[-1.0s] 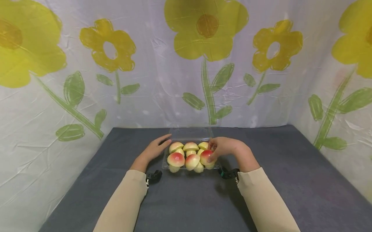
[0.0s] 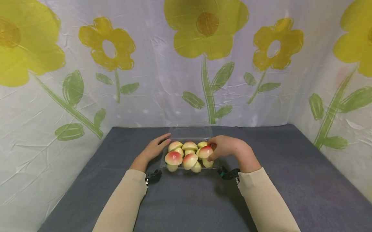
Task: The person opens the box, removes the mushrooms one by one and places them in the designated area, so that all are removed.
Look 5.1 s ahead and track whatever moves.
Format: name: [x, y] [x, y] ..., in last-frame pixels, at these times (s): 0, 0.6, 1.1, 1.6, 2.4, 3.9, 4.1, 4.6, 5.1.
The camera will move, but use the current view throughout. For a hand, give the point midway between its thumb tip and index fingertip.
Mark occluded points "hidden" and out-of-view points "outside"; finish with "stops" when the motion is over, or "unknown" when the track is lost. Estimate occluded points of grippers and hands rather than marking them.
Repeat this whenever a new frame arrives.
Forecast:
red-capped toy mushroom: [206, 156] [208, 147] [214, 142] [221, 138] [227, 137] [218, 143] stops
right hand: [203, 153] [206, 147] [212, 141] [218, 137] [222, 133] [215, 137] [215, 136] [214, 131] [207, 131]

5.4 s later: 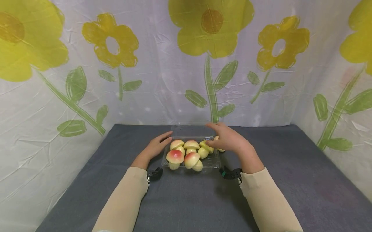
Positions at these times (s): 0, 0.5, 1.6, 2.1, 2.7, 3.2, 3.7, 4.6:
red-capped toy mushroom: [194, 162] [194, 162] [193, 161] [193, 161] [192, 160] [192, 158] [194, 155] [201, 148]
right hand: [201, 134] [193, 144] [188, 160] [188, 160] [189, 158] [189, 155] [191, 152] [198, 145]

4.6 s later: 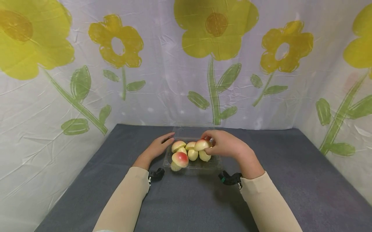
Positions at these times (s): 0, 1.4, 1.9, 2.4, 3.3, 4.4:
red-capped toy mushroom: [203, 150] [224, 140] [234, 137] [238, 140] [238, 145] [239, 145]
right hand: [200, 146] [221, 134] [230, 133] [235, 135] [235, 140] [234, 136]

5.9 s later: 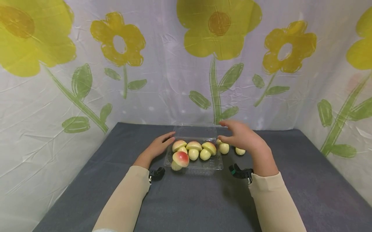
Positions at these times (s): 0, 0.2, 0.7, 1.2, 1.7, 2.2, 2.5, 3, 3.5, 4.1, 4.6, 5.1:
red-capped toy mushroom: [180, 160] [180, 160] [180, 160] [180, 160] [179, 160] [179, 160] [179, 160] [181, 157] [185, 155] [191, 148] [200, 144] [206, 140]
right hand: [214, 130] [208, 134] [194, 144] [182, 156] [177, 160] [177, 159] [177, 158] [179, 154] [181, 147] [188, 144] [197, 139] [203, 138]

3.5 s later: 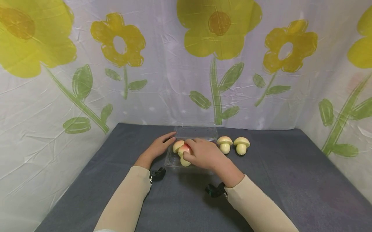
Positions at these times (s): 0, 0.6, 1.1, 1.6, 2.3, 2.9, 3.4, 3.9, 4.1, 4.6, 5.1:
red-capped toy mushroom: [185, 155] [192, 149] [200, 144] [206, 141] [222, 138] [236, 136] [245, 136] [254, 138] [257, 139] [259, 144] [258, 148]
right hand: [181, 147] [188, 144] [197, 139] [203, 138] [218, 135] [230, 133] [239, 132] [249, 133] [251, 134] [255, 139] [255, 143]

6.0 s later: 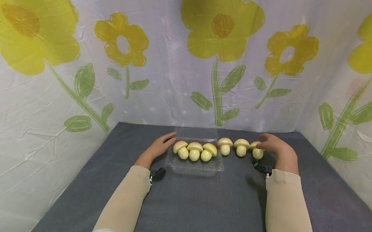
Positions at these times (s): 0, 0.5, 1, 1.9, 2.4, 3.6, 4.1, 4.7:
yellowish toy mushroom: [209, 151] [209, 151] [209, 151] [209, 151] [207, 151] [206, 149] [209, 146] [218, 146]
right hand: [254, 141] [246, 135] [231, 132] [205, 147] [204, 149] [203, 146] [206, 142] [216, 141]

